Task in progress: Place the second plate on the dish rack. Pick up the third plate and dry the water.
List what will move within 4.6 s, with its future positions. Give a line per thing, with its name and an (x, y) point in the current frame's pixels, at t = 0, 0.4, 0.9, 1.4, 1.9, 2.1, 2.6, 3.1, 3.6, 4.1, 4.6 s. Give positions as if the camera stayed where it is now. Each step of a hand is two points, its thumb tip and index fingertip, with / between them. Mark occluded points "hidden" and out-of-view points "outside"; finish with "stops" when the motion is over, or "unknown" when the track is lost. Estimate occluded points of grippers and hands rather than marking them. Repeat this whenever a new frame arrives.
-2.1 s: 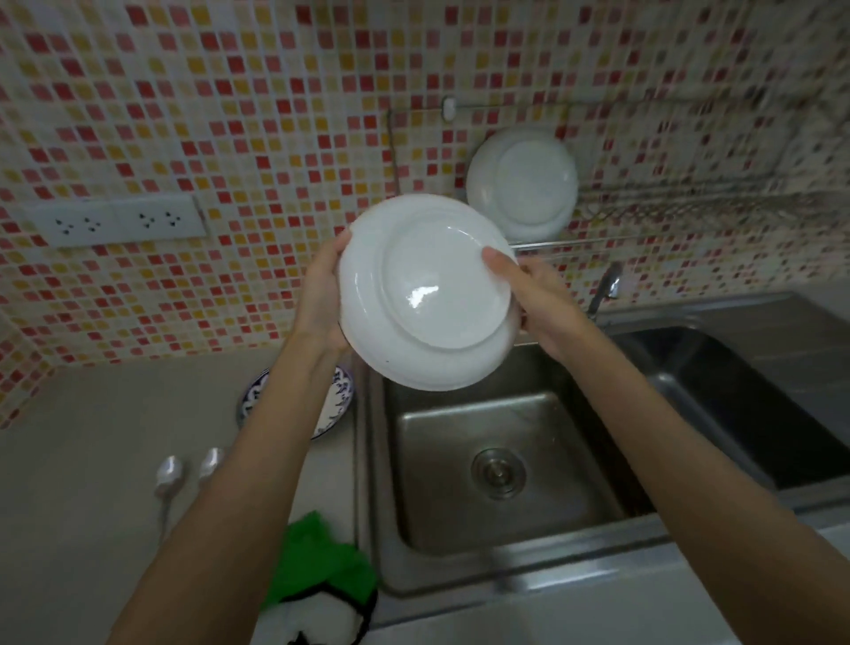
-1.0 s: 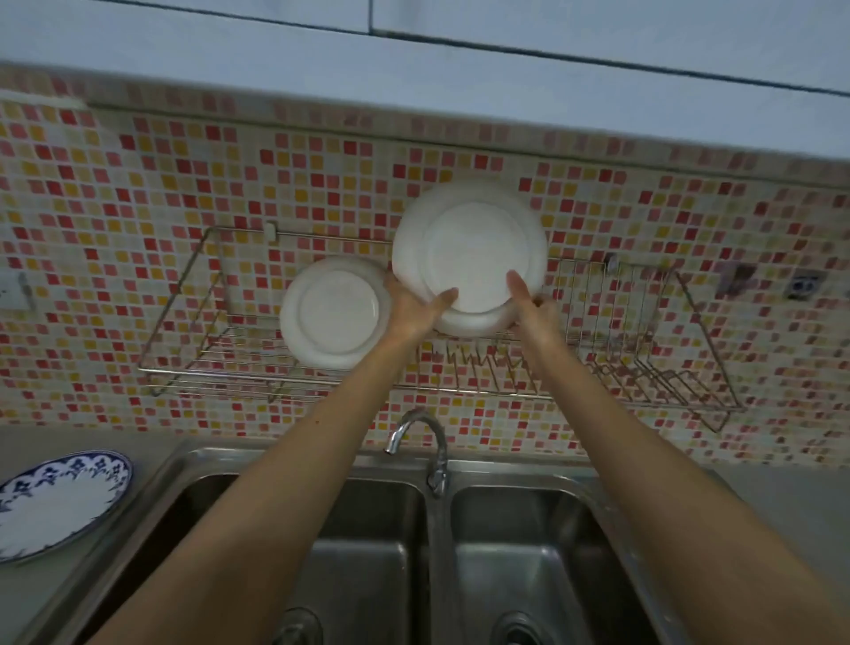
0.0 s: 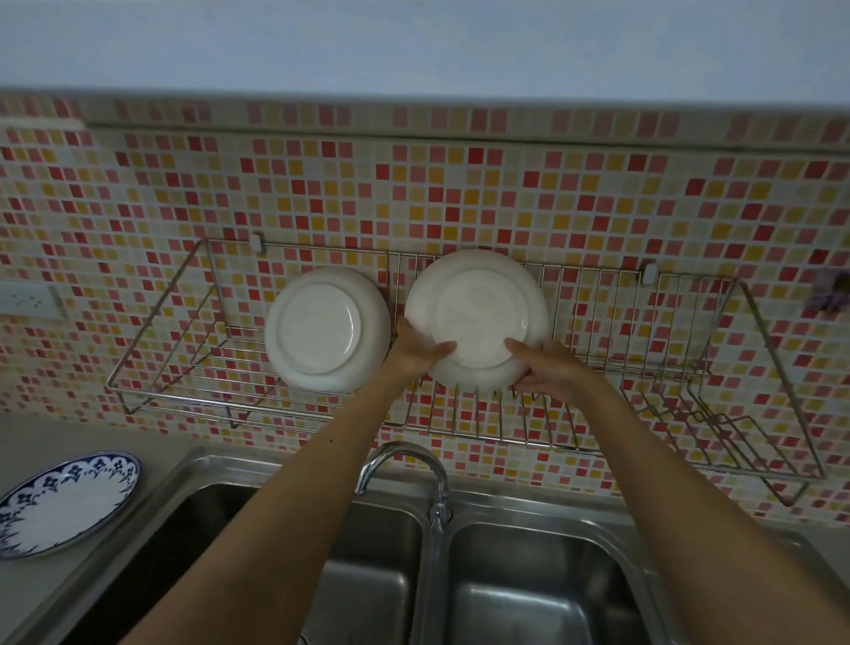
blue-patterned plate with white underside: (64, 504) (64, 504) (64, 504) (64, 504) (64, 504) (61, 501) (56, 500) (139, 566) (125, 569) (110, 525) outside
left hand: (458, 348)/(417, 316) (455, 342)/(404, 320) (349, 334)/(349, 323) outside (0, 522)/outside (4, 528)/(18, 520) (1, 491)/(27, 489) (114, 515)/(133, 521) (162, 513)/(163, 503) (80, 480)/(104, 464) outside
right hand: (501, 341)/(512, 343) (497, 338)/(519, 342) (411, 319)/(408, 324) (33, 490)/(40, 494) (56, 530)/(103, 538) (69, 535)/(97, 525) (63, 551)/(99, 534) (127, 642)/(152, 634) (102, 638)/(88, 634) (102, 606)/(120, 592) outside

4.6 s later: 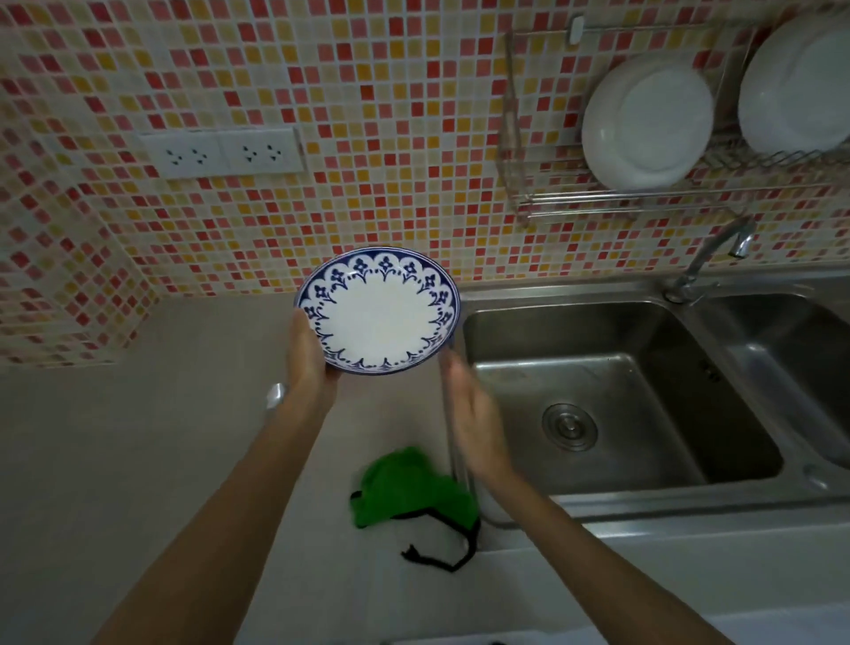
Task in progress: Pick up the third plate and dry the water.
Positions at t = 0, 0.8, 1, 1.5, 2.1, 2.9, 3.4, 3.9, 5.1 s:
blue-patterned plate with white underside: (379, 310) (313, 390) (334, 379) (303, 359) (330, 359) (335, 341) (368, 372) (351, 339) (445, 277)
green cloth with black trim: (412, 492) (349, 334) (265, 385) (336, 354) (338, 294) (374, 300) (294, 328) (422, 323) (515, 317)
left hand: (306, 306)/(333, 300) (230, 358)/(274, 358) (238, 337)/(288, 346) (220, 316)/(255, 318) (240, 297)/(283, 309) (245, 281)/(283, 295) (260, 268)/(324, 285) (274, 245)/(317, 267) (387, 259)/(404, 251)
right hand: (452, 368)/(444, 357) (363, 353)/(382, 312) (266, 406)/(260, 342) (333, 372)/(346, 327) (337, 308)/(360, 257) (368, 310)/(397, 261) (288, 360)/(303, 282) (385, 285)/(403, 284) (489, 319)/(507, 260)

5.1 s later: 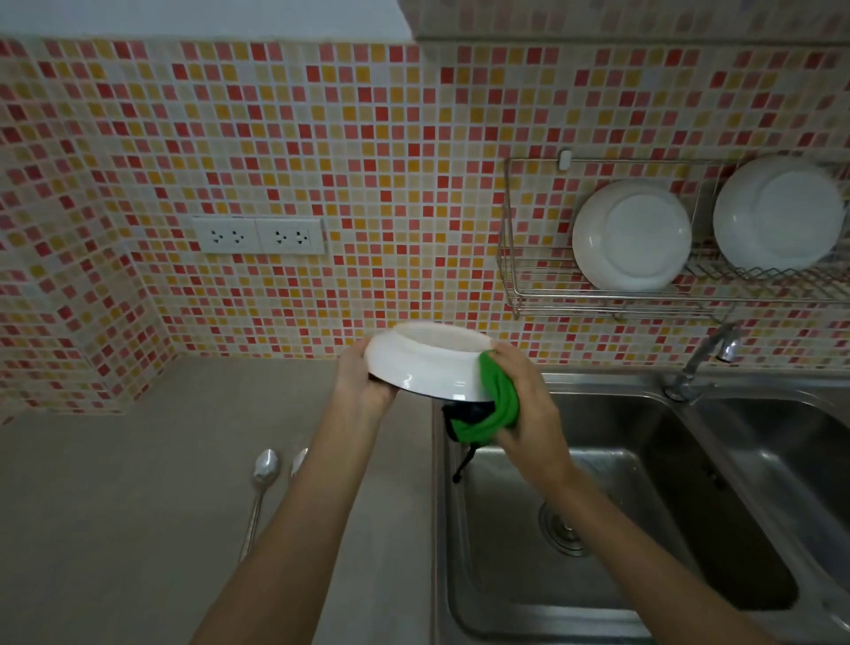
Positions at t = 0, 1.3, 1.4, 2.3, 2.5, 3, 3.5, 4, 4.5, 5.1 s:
blue-patterned plate with white underside: (432, 360) (430, 359) (462, 358) (483, 367) (477, 375) (376, 319) (329, 353) (315, 362) (432, 355) (766, 245)
green cloth with black trim: (489, 404) (460, 402) (437, 397) (450, 368) (454, 328) (410, 378) (415, 367) (376, 547) (376, 554) (376, 554)
left hand: (381, 339)/(399, 333) (363, 321)/(378, 322) (406, 324)/(424, 327) (421, 322)/(440, 318) (416, 319)/(434, 316) (349, 286)/(367, 291) (316, 309)/(338, 310) (292, 328)/(321, 325) (385, 311)/(411, 307) (636, 190)/(627, 205)
right hand: (469, 403)/(488, 350) (464, 370)/(464, 339) (435, 351)/(434, 316) (439, 332)/(432, 299) (440, 274)/(426, 276) (424, 352)/(430, 325) (418, 318)/(423, 325) (340, 559)/(359, 529) (520, 381)/(533, 373) (797, 238)/(749, 246)

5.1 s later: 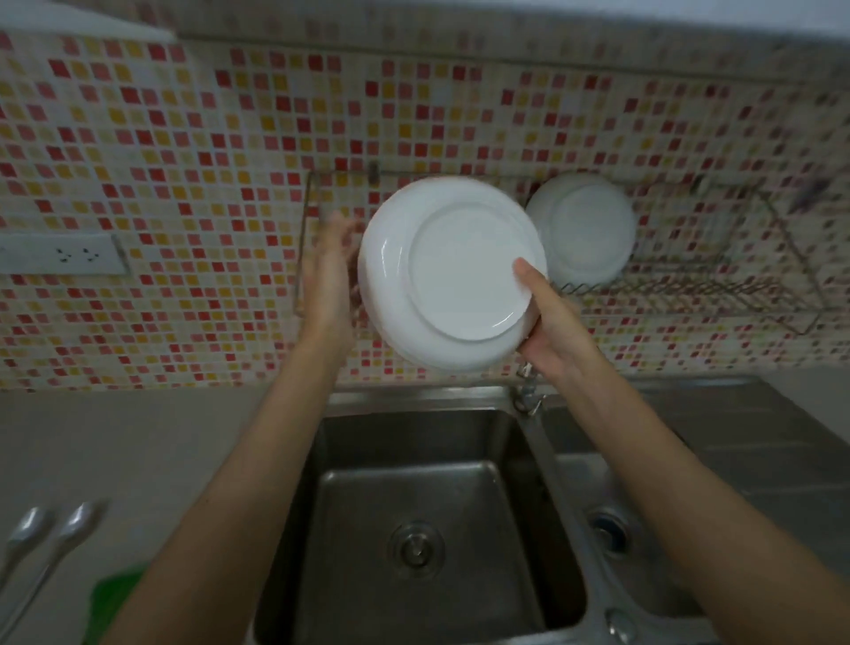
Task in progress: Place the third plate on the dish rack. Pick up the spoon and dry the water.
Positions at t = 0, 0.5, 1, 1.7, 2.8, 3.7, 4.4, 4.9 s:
blue-patterned plate with white underside: (452, 274) (667, 190) (704, 218) (677, 239) (670, 236) stops
green cloth with black trim: (114, 601) (114, 601) (114, 601) (114, 601) (114, 601) (114, 601) (95, 629) (269, 491)
metal spoon: (56, 556) (56, 556) (56, 556) (56, 556) (56, 556) (56, 556) (67, 556) (216, 471)
left hand: (343, 215)/(366, 229) (664, 215)/(585, 182) (700, 246)/(640, 220) (671, 264)/(628, 251) (401, 374)/(395, 369) (45, 591)/(13, 591) (87, 562)/(55, 565) (228, 470)/(220, 506)
right hand: (508, 263)/(496, 269) (713, 201)/(686, 213) (752, 222)/(750, 222) (716, 243)/(720, 244) (451, 345)/(444, 341) outside/(159, 570) (127, 606)/(157, 580) (296, 468)/(292, 464)

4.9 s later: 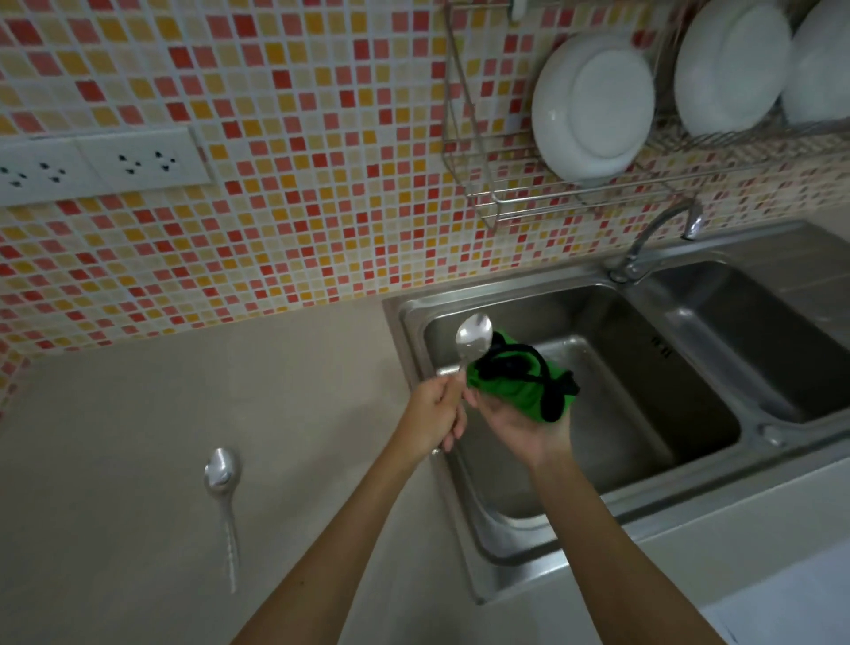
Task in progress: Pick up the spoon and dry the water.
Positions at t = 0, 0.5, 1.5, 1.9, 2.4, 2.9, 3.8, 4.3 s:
green cloth with black trim: (521, 380) (526, 329) (552, 297) (528, 336) (534, 321) (514, 352) (383, 445) (385, 503)
metal spoon: (461, 371) (541, 346) (565, 359) (552, 347) (560, 335) (544, 300) (323, 318) (333, 364)
left hand: (461, 370)/(471, 403) (524, 366)/(540, 387) (568, 350)/(571, 388) (556, 342)/(567, 377) (562, 338)/(581, 374) (542, 369)/(564, 394) (329, 317)/(341, 323) (337, 363)/(352, 362)
right hand: (538, 355)/(496, 356) (543, 315)/(517, 332) (572, 283)/(565, 285) (551, 318)/(536, 323) (560, 296)/(550, 306) (536, 332)/(533, 358) (381, 430)/(383, 447) (338, 593)/(370, 515)

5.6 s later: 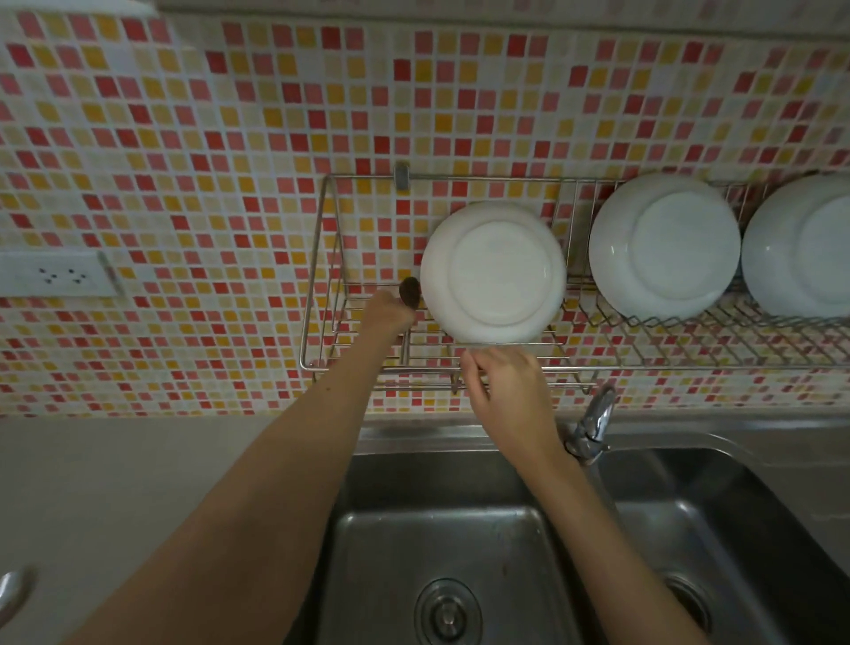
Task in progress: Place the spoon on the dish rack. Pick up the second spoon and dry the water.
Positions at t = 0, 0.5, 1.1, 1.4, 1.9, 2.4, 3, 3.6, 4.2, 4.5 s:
green cloth with black trim: hidden hidden outside outside outside outside (364, 543) (419, 517) (412, 499) (384, 511)
metal spoon: (11, 592) (11, 592) (11, 592) (11, 592) outside (80, 590) (315, 536) (374, 514) (375, 538) (382, 483)
left hand: (413, 316)/(410, 317) (419, 292)/(414, 308) (72, 561)/(76, 560) outside outside (50, 625)/(19, 639) (270, 587)/(258, 636) (335, 570)/(328, 623) (360, 553)/(359, 604) (339, 525)/(344, 566)
right hand: (469, 354)/(466, 372) (459, 355)/(452, 350) (146, 582)/(163, 555) outside/(183, 626) outside outside/(179, 637) (401, 530)/(325, 514) (477, 515)/(415, 479) (394, 476)/(382, 468) (370, 503)/(356, 497)

